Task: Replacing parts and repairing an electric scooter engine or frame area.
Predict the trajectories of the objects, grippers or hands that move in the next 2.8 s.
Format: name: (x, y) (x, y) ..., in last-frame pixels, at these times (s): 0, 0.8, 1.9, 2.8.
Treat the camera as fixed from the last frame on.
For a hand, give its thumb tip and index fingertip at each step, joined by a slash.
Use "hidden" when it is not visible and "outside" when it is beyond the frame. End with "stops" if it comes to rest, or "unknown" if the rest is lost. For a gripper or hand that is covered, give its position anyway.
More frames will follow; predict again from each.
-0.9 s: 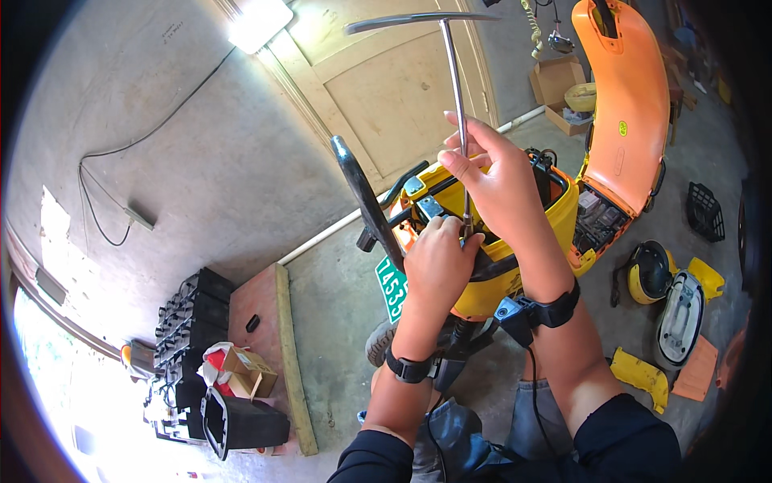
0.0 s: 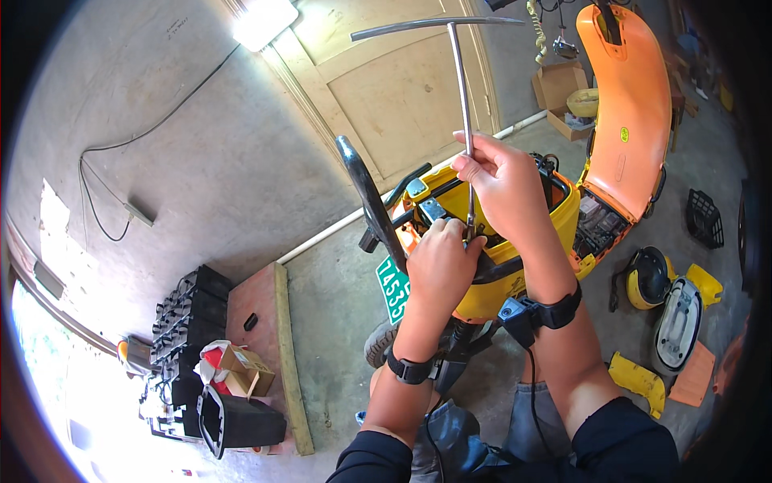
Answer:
metal T-handle socket wrench: (467, 121) (496, 116) (503, 112) (532, 107)
left hand: (482, 240)/(460, 235) (474, 236)/(460, 236) (471, 227)/(455, 231) (433, 210)/(440, 221)
right hand: (457, 161)/(460, 141) (479, 143)/(477, 119) (484, 141)/(481, 116) (514, 127)/(511, 103)

